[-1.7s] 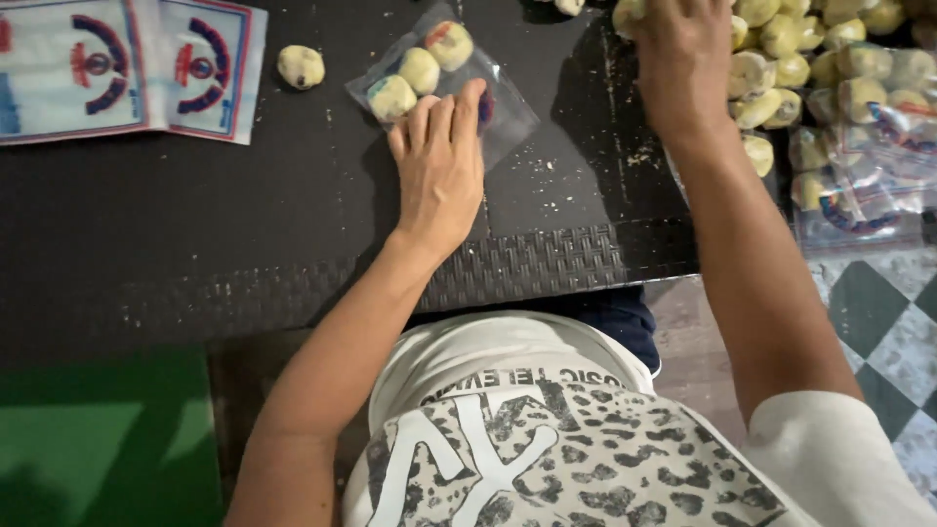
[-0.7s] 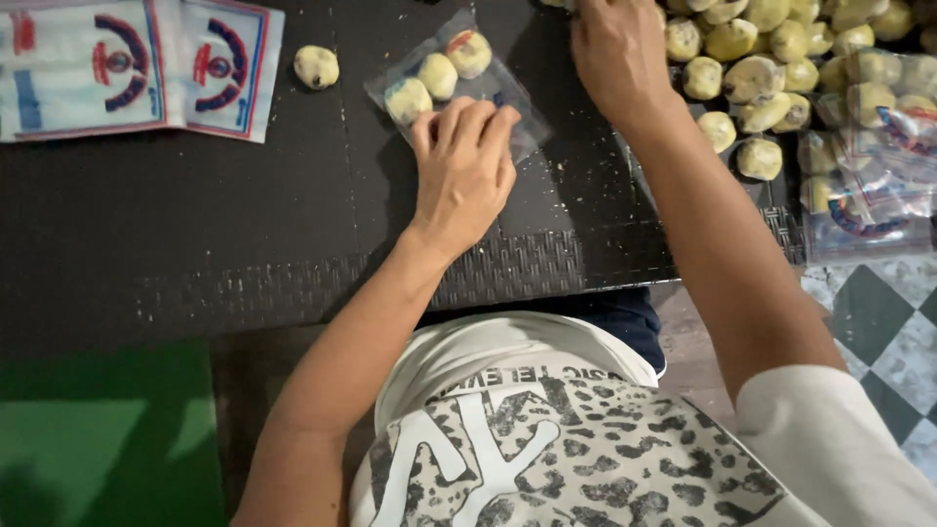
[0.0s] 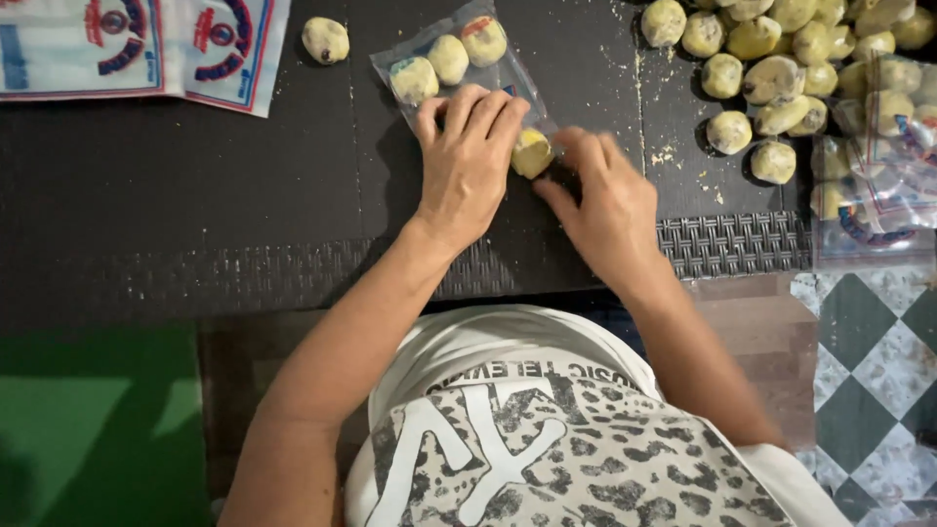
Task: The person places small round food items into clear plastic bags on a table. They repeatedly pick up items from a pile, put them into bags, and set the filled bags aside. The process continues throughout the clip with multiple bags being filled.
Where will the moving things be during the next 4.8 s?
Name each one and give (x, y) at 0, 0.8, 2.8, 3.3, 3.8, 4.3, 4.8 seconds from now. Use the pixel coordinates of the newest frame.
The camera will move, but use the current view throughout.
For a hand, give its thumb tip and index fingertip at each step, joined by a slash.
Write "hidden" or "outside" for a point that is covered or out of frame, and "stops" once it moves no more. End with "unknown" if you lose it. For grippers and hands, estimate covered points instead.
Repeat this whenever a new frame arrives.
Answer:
clear printed plastic bag: (461, 85) (448, 58) hidden outside stops
clear printed plastic bag: hidden hidden hidden hidden (101, 31) (127, 13) (547, 92)
round yellow pastry: (530, 152) (514, 84) hidden hidden hidden hidden hidden
left hand: (512, 115)/(521, 110) (495, 100)/(517, 65) unknown
right hand: (544, 184)/(557, 142) (539, 116)/(536, 121) unknown

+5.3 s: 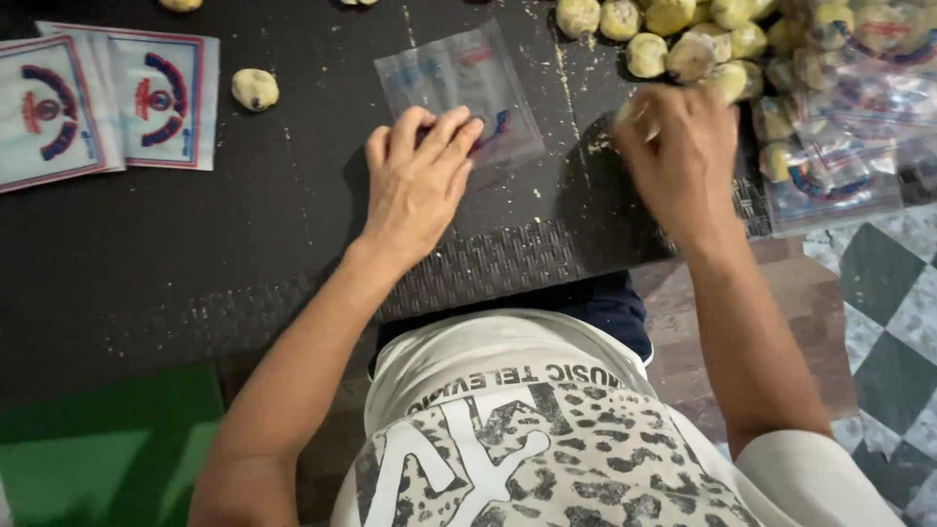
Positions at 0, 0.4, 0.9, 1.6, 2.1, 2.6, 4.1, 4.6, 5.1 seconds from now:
clear printed plastic bag: (458, 102) (454, 98) (463, 98) (450, 101) (453, 105) (439, 103) (437, 95) (437, 95) (449, 84)
round yellow pastry: (637, 120) (505, 143) hidden hidden hidden hidden (397, 98) (415, 114) (411, 96)
round yellow pastry: (723, 83) (723, 83) (710, 87) (514, 146) hidden hidden (419, 66) (407, 71) (418, 61)
round yellow pastry: hidden hidden hidden hidden (536, 184) (521, 163) (458, 84) (443, 53) (449, 56)
left hand: (467, 161)/(479, 126) (495, 153)/(491, 111) (482, 158)/(509, 127) (533, 164)/(520, 108) (500, 149)/(507, 123) (499, 146)/(506, 124) (393, 129)/(401, 126) (412, 158)/(383, 94) (407, 126)/(404, 58)
right hand: (617, 128)/(636, 110) (519, 169)/(521, 131) (691, 94)/(722, 64) (684, 96)/(684, 63) (536, 198)/(554, 169) (529, 177)/(545, 167) (509, 148)/(489, 111) (502, 133)/(474, 63) (506, 145)/(474, 80)

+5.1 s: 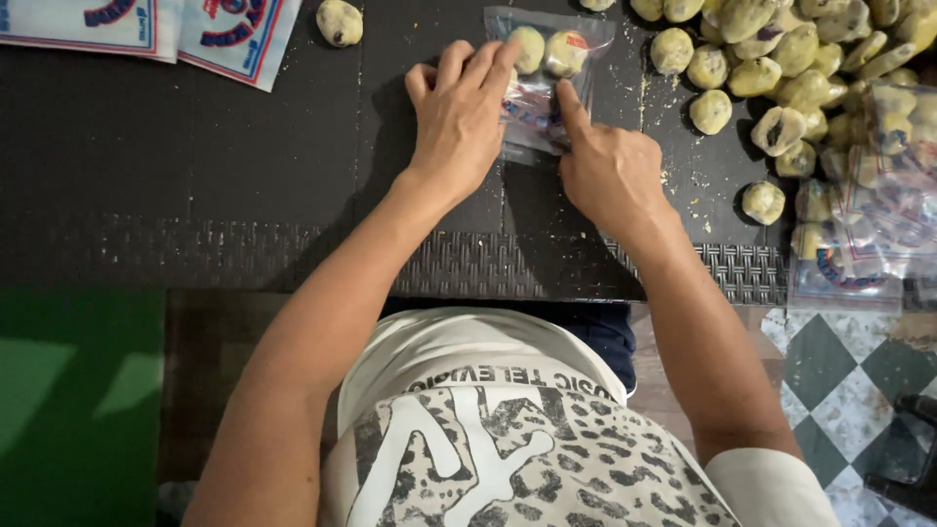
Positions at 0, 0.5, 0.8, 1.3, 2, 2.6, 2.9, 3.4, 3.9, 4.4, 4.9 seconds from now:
clear printed plastic bag: (545, 81) (557, 82) (552, 79) (551, 71) (541, 90) (548, 98) (569, 96) (550, 108) (557, 108) (543, 102) (532, 104)
round yellow pastry: (505, 81) (513, 72) (505, 63) (504, 38) (543, 50) (540, 71) stops
round yellow pastry: (524, 48) (546, 53) (542, 53) (557, 52) (578, 51) (583, 67) stops
round yellow pastry: (565, 53) (588, 58) (586, 67) (591, 61) (596, 55) (587, 62) stops
round yellow pastry: (710, 111) (710, 111) (710, 111) (710, 111) (710, 111) (649, 164) (566, 145) hidden hidden hidden hidden
round yellow pastry with dark filling: (777, 130) (777, 130) (777, 130) (777, 130) (777, 130) (777, 130) (777, 130) (689, 160) (572, 166) hidden hidden
round yellow pastry: (763, 202) (763, 202) (763, 202) (763, 202) (763, 202) (763, 202) (763, 202) (763, 202) (763, 202) (674, 203) (582, 176)
left hand: (489, 108)/(517, 40) (477, 103)/(523, 54) (481, 76)/(496, 73) (484, 84)/(494, 97) (527, 131)/(553, 87) (565, 140)/(574, 98) (580, 142)/(593, 104) (562, 143)/(584, 118) (573, 150)/(596, 113) (563, 149)/(591, 139) (581, 147)/(578, 140)
right hand: (576, 155)/(567, 83) (576, 154)/(565, 84) (565, 157)/(561, 116) (525, 61)/(531, 43) (598, 118)/(581, 53) (656, 177)/(667, 153) (644, 160)/(684, 115) (697, 163)/(705, 148) (597, 199)/(603, 179) (686, 214)/(700, 197) (570, 187)/(612, 162)

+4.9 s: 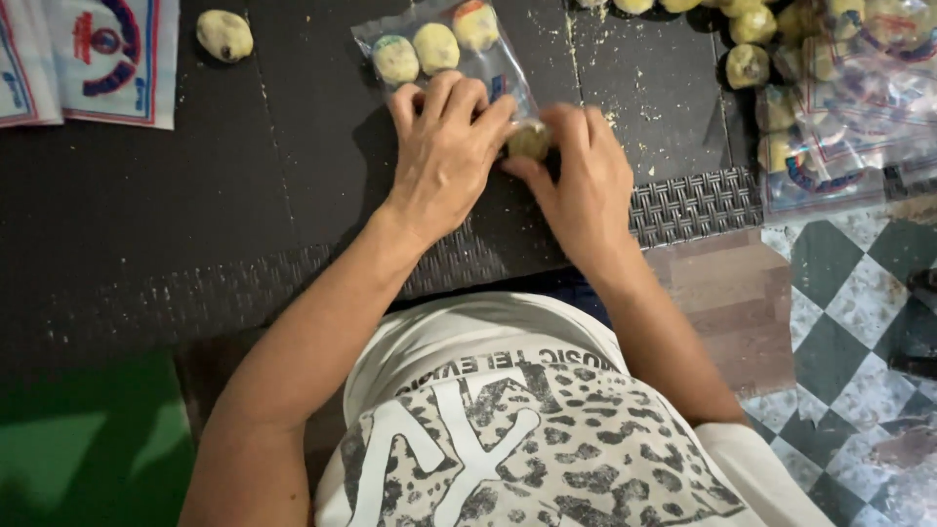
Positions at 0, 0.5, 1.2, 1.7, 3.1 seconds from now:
clear printed plastic bag: (447, 81) (428, 57) (460, 21) (466, 20) (415, 11)
round yellow pastry: (395, 59) (395, 59) (427, 11) outside outside
round yellow pastry: (436, 48) (436, 48) outside outside outside
round yellow pastry: (474, 25) (474, 25) outside outside hidden
round yellow pastry: (529, 141) (501, 91) (494, 77) (496, 39) hidden
left hand: (510, 115)/(504, 108) (491, 103)/(504, 84) (466, 107)/(502, 56) (457, 73)/(493, 12) (370, 78)/(383, 70)
right hand: (512, 158)/(548, 123) (521, 110)/(530, 108) (527, 86)/(531, 100) (521, 106)/(526, 111) (417, 54)/(420, 25)

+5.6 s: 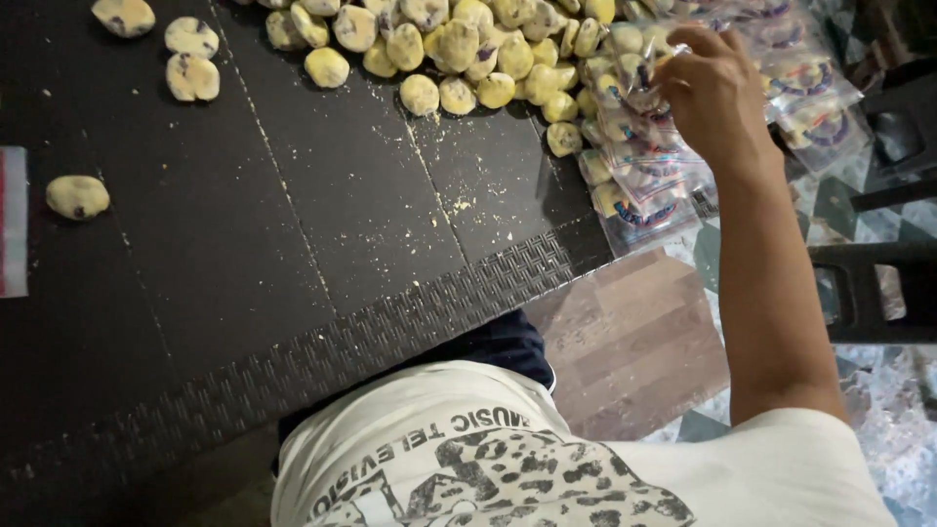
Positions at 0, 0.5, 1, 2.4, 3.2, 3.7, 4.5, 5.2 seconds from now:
clear printed plastic bag: (651, 76) (652, 74) (651, 115) hidden hidden hidden hidden hidden
clear printed plastic bag: hidden hidden outside (130, 134) (179, 184) (227, 192) (221, 184) (209, 188)
round yellow pastry: hidden hidden hidden hidden (293, 128) (396, 145) hidden hidden
round yellow pastry: hidden hidden hidden hidden hidden (355, 141) (347, 140) (281, 209)
right hand: (662, 74)/(656, 77) (663, 82)/(652, 77) (404, 249)/(400, 239) outside (309, 153)/(270, 103) (382, 156)/(393, 117) (394, 168)/(351, 135) (337, 124)/(334, 131)

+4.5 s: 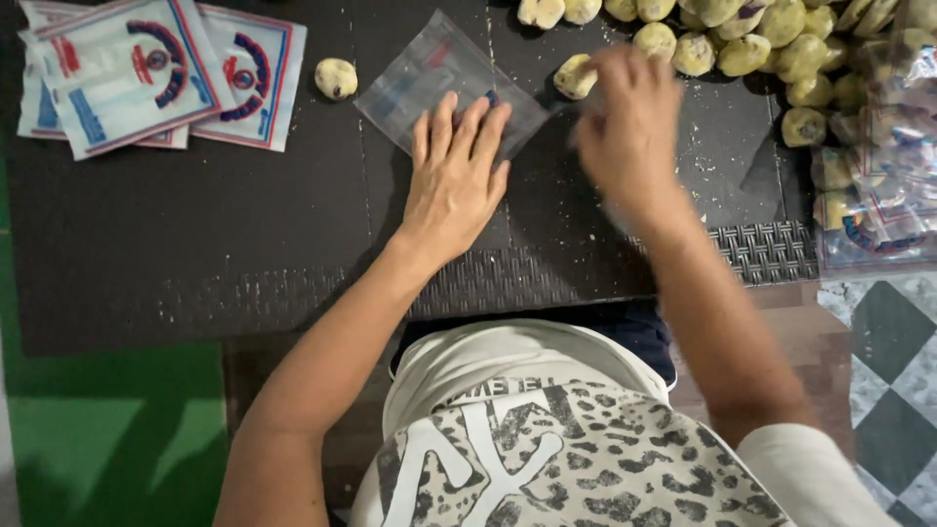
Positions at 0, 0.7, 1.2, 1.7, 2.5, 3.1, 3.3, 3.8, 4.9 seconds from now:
clear printed plastic bag: (451, 95) (444, 97) (435, 96) (413, 99) (470, 121) (476, 115) (477, 108) (484, 106) (485, 102)
round yellow pastry: (575, 76) (496, 131) hidden hidden hidden (485, 125) (485, 117) (487, 109) hidden
round yellow pastry: hidden hidden (558, 93) (506, 136) (528, 155) (528, 128) (529, 118) (531, 112) (525, 110)
left hand: (505, 162)/(505, 107) (495, 145)/(489, 100) (484, 161)/(491, 122) (472, 143)/(483, 116) (499, 154)/(511, 123) (492, 147)/(498, 141) (477, 146)/(477, 147) (472, 151)/(490, 123) (508, 156)/(504, 92)
right hand: (608, 115)/(583, 72) (569, 59)/(565, 66) (564, 86)/(562, 77) (532, 154)/(529, 109) (541, 169)/(554, 157) (552, 150)/(548, 149) (556, 147)/(544, 143) (565, 149)/(541, 135) (558, 131)/(549, 134)

